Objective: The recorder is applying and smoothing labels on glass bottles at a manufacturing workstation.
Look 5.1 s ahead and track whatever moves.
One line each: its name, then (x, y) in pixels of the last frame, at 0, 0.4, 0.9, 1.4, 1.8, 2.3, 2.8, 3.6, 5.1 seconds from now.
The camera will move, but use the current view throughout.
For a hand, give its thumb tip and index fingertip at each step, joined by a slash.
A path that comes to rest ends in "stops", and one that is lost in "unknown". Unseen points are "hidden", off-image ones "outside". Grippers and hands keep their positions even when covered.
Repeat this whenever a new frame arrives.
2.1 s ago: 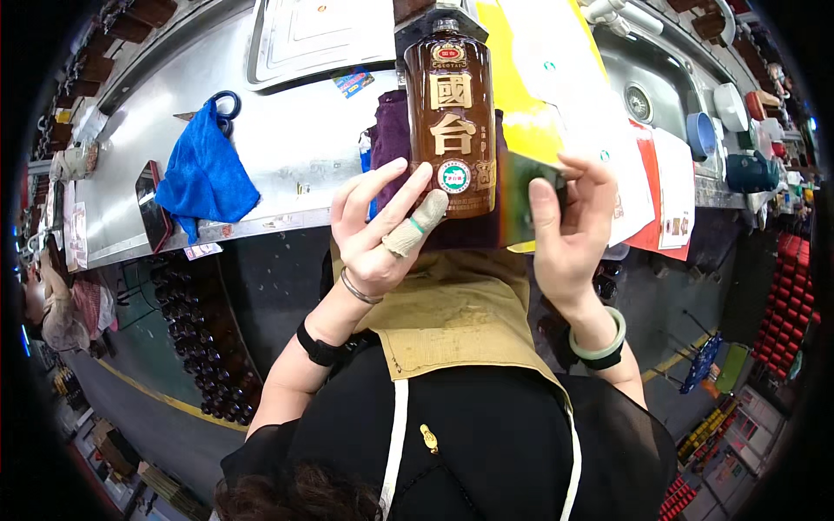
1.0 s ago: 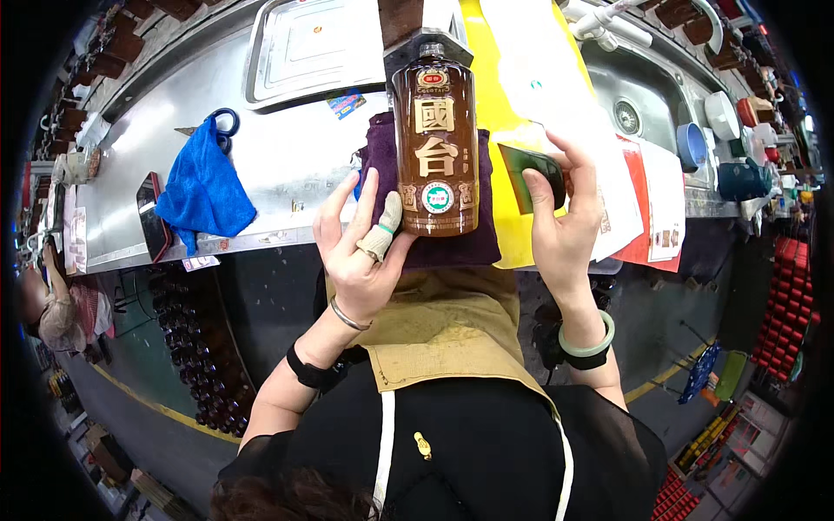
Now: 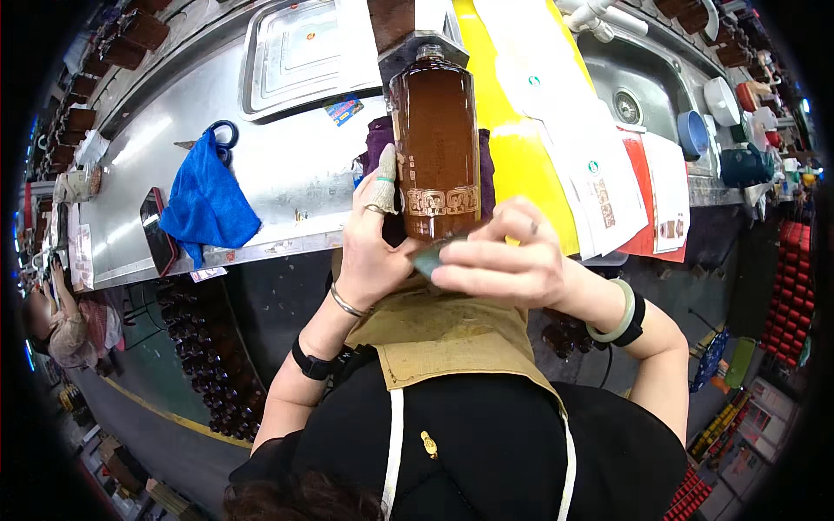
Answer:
dark green scraper card: (437, 258) (438, 270) (533, 198) (472, 205) (458, 247) (477, 206) (455, 246) (429, 258) (431, 80)
left hand: (428, 227)/(396, 155) (420, 223)/(397, 155) (413, 225)/(450, 188) (405, 236)/(411, 187) (407, 230)/(407, 189) (398, 229)/(395, 183) (413, 237)/(411, 187) (431, 224)/(391, 162) (433, 229)/(377, 150)
right hand: (470, 273)/(442, 268) (474, 271)/(451, 267) (530, 205)/(545, 181) (483, 232)/(474, 222) (481, 261)/(462, 252) (499, 227)/(481, 207) (486, 264)/(461, 244) (463, 261)/(441, 245) (444, 83)/(437, 52)

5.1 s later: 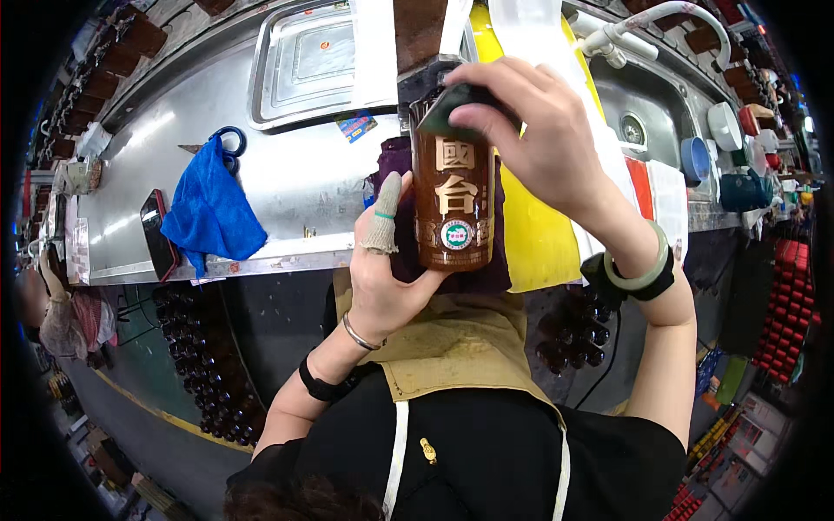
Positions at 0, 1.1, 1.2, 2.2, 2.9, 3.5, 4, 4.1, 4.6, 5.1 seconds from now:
brown glass bottle: (453, 180) (443, 171) (444, 170) (554, 305) (567, 346) (567, 303) hidden hidden hidden hidden
dark green scraper card: (453, 109) (483, 237) (475, 258) (652, 234) hidden hidden hidden hidden (670, 276) (494, 268)
brown glass bottle: hidden hidden hidden hidden hidden hidden hidden hidden outside (346, 195)
left hand: (443, 253)/(392, 174) (419, 251)/(405, 182) (419, 250)/(405, 181) (545, 336)/(537, 235) (493, 215)/(500, 147) (258, 248)/(245, 209) outside outside outside (298, 145)/(315, 92)
right hand: (466, 112)/(462, 81) (499, 262)/(486, 256) (489, 282)/(474, 280) (630, 217)/(631, 198) (580, 356)/(581, 356) (558, 307)/(560, 310) (614, 301)/(615, 301) (643, 293)/(644, 294) (670, 252)/(670, 249) (445, 288)/(453, 204)

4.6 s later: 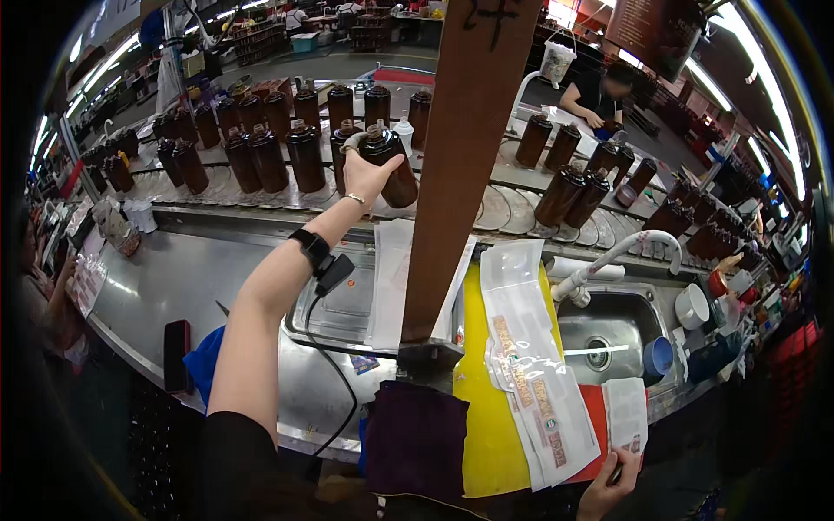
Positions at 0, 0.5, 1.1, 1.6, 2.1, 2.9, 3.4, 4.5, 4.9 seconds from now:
dark green scraper card: (615, 472) (443, 480) (465, 463) (460, 461) (454, 453) hidden hidden (547, 384) (489, 395)
brown glass bottle: (390, 167) (348, 420) (432, 423) (430, 419) stops
clear label with gold text: hidden hidden hidden hidden hidden hidden hidden (484, 388) (437, 428)
left hand: (400, 159)/(368, 138) (326, 387)/(340, 346) (434, 413)/(426, 388) (443, 422)/(419, 381) (443, 429)/(413, 381) (431, 474)/(414, 419) (420, 469)/(417, 420) (420, 459)/(395, 402) (421, 491)/(394, 396)
right hand: (615, 454)/(615, 451) (407, 488)/(418, 439) (419, 480)/(461, 417) (421, 468)/(459, 413) (420, 460)/(455, 406) (465, 305)/(448, 291) (460, 304)/(452, 299) (502, 375)/(502, 366) (451, 404)/(446, 391)

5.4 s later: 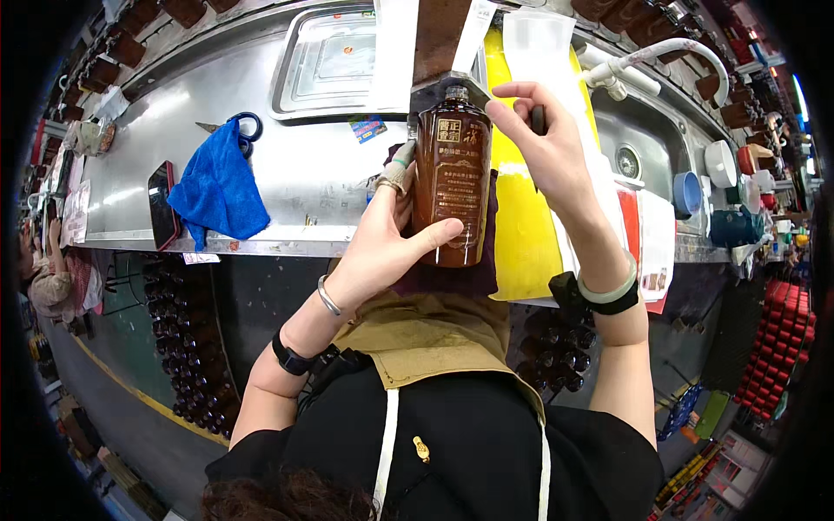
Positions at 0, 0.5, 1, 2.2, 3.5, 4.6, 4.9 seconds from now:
dark green scraper card: (538, 121) (517, 132) (516, 142) stops
left hand: (460, 222)/(417, 151) (461, 217)/(417, 151) (439, 197)/(414, 152) (461, 242)/(411, 162) (458, 245)/(405, 165) stops
right hand: (480, 113)/(491, 101) (462, 117)/(478, 115) (462, 124)/(478, 111) (455, 130)/(480, 107) (461, 128)/(481, 109) (457, 132)/(482, 108) (457, 134)/(484, 111)

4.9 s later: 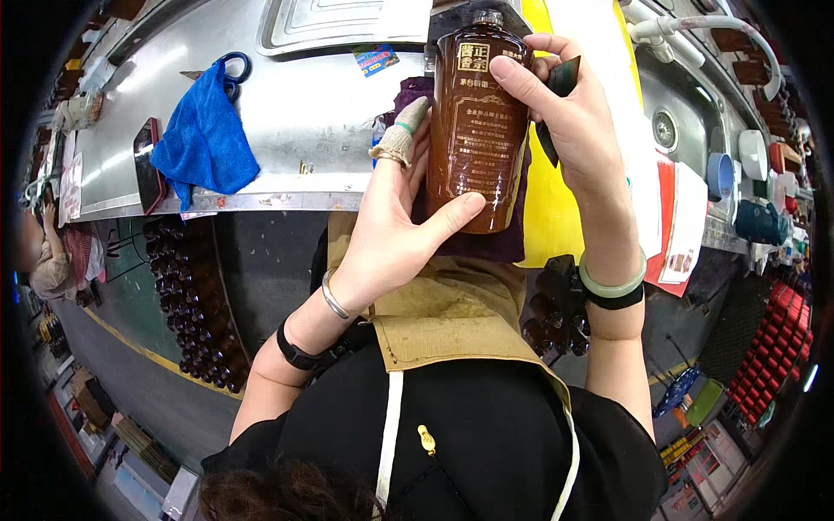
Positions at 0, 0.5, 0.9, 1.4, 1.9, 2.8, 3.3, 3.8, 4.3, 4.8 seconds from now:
dark green scraper card: (560, 86) (559, 84) (560, 85) (575, 72) (499, 76) hidden hidden (530, 84) (503, 94) (472, 106)
left hand: (478, 202)/(420, 106) (480, 202)/(418, 104) (483, 202)/(421, 103) (482, 205)/(420, 106) (477, 199)/(419, 102) (271, 124)/(339, 35) (262, 128)/(345, 60) (297, 134)/(388, 77) (284, 164)/(375, 74) (276, 162)/(364, 84)
right hand: (488, 69)/(519, 46) (485, 65)/(519, 42) (490, 63)/(515, 41) (566, 67)/(572, 19) (545, 86)/(523, 69) (489, 81)/(468, 62) (466, 224)/(445, 210) (538, 89)/(542, 65) (478, 43)/(469, 26) (508, 125)/(486, 115)

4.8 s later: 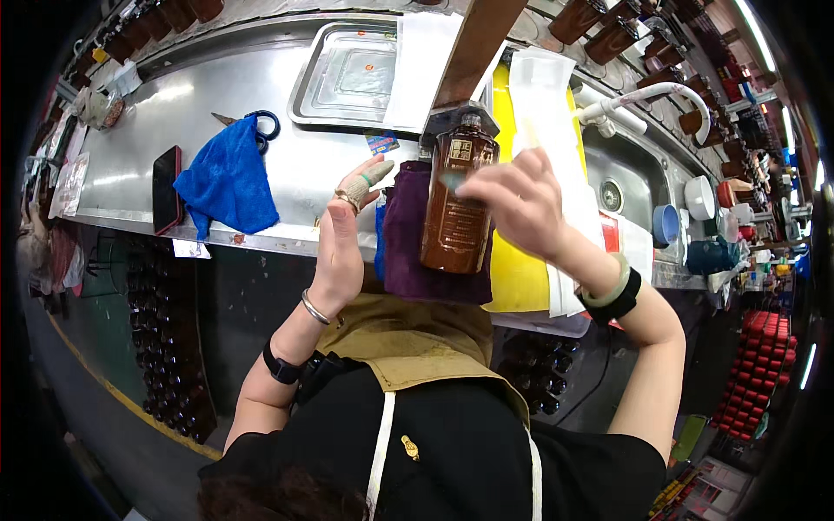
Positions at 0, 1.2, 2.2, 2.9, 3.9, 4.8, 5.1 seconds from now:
dark green scraper card: (455, 182) (536, 218) (489, 233) (432, 159) (538, 214) (655, 298) (644, 287)
left hand: (323, 204)/(378, 161) (391, 198)/(419, 166) (413, 264)/(430, 195) (379, 268)/(395, 187) (447, 267)/(420, 197) (421, 260)/(418, 200) (420, 257)/(416, 199)
right hand: (478, 196)/(465, 188) (541, 214)/(558, 194) (489, 246)/(494, 226) (446, 168)/(446, 151) (547, 215)/(552, 196) (633, 291)/(643, 288) (619, 288)/(638, 276)

